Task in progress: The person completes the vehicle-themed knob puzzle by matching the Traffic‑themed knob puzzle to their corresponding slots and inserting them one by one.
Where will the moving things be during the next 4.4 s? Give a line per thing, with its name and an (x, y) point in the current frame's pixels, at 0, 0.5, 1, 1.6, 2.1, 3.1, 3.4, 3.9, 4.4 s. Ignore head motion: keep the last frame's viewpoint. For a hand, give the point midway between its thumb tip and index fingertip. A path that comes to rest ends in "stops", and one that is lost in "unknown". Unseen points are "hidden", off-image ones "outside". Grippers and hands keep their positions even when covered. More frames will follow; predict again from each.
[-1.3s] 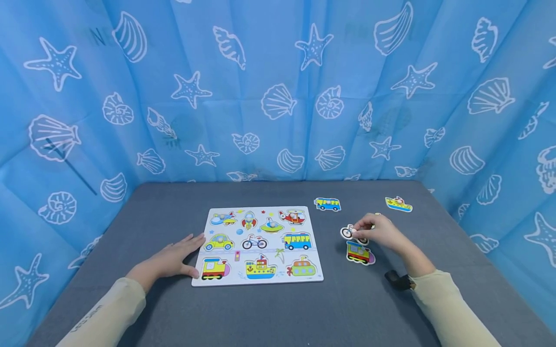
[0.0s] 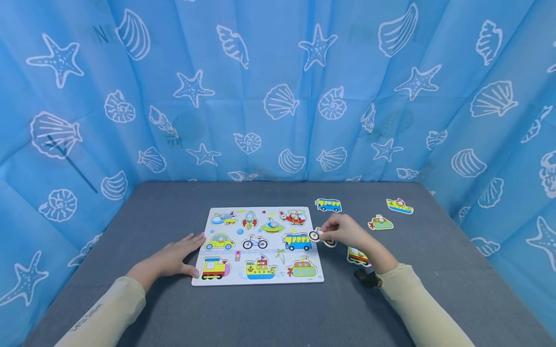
bicycle puzzle piece: (322, 237) (312, 237) (302, 239) (287, 244) (280, 242) (255, 242) stops
right hand: (326, 236) (316, 235) (306, 237) (290, 243) (283, 241) (259, 242) (257, 240) (285, 216) (315, 200)

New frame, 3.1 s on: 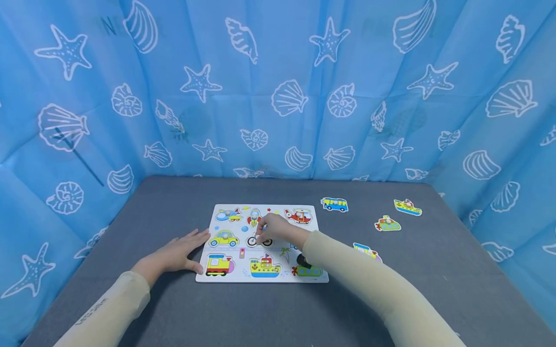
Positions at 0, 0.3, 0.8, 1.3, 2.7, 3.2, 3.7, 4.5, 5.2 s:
blue bus puzzle piece: (334, 204) (334, 204) (334, 204) (334, 204) (336, 207) (339, 210) (337, 215) (328, 223) (317, 236)
right hand: (263, 240) (262, 239) (290, 215) (322, 199) (342, 205) (345, 208) (342, 213) (333, 223) (320, 234)

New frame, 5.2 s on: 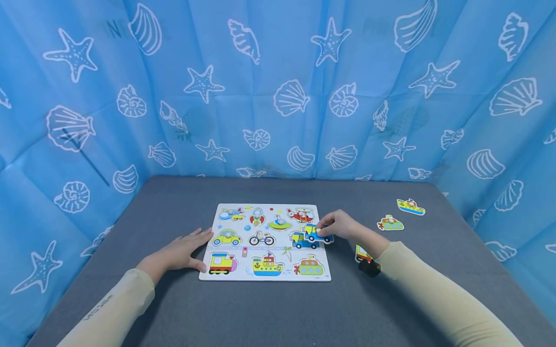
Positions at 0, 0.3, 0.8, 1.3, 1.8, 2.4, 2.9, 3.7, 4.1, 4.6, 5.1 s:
blue bus puzzle piece: (319, 235) (311, 240) (304, 240) stops
red and yellow train puzzle piece: (364, 255) (364, 255) (364, 255) (364, 255) (364, 255) (364, 255) (364, 255) (372, 256) (368, 253) (349, 247) (330, 245)
right hand: (322, 233) (315, 238) (309, 239) (314, 234) (340, 229) (362, 240) (374, 252) (375, 257) (372, 251) (354, 246) (336, 244)

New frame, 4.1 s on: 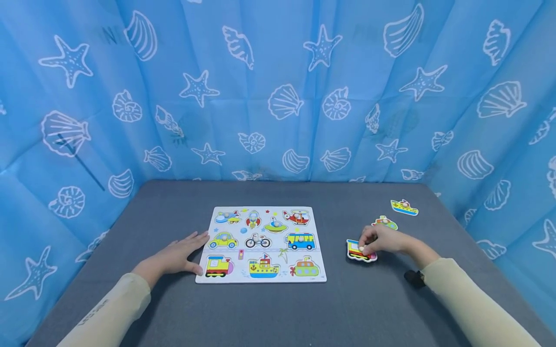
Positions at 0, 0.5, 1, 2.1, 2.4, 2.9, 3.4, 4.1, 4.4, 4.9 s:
red and yellow train puzzle piece: (361, 252) (343, 246) (324, 245) (283, 247) (274, 250) (258, 256) (243, 260) (220, 265) stops
right hand: (366, 251) (349, 247) (330, 245) (289, 247) (280, 250) (264, 255) (248, 260) (226, 265) (222, 266) (232, 260)

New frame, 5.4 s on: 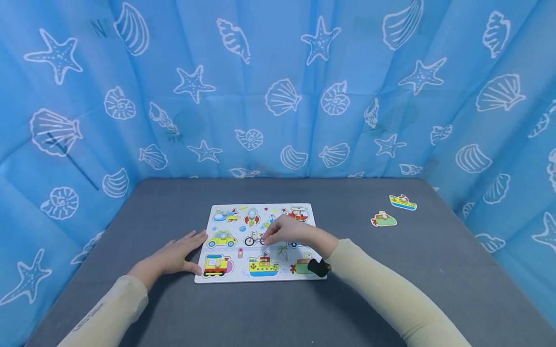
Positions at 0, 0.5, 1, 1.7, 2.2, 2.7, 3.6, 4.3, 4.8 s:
right hand: (269, 242) (307, 232) (347, 227) (374, 217) (393, 205) (405, 198) (411, 199) (414, 204) (406, 203)

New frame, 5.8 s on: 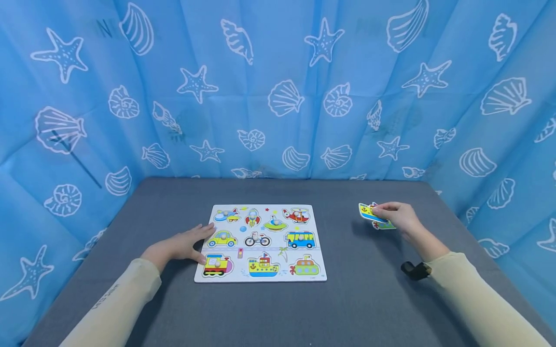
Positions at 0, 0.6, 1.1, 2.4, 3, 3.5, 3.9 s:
yellow and blue ship puzzle piece: (374, 214) (353, 218) (343, 220) (310, 239) (295, 251) (282, 262) (273, 266)
right hand: (378, 210) (357, 214) (348, 218) (317, 235) (300, 248) (286, 258) (277, 263)

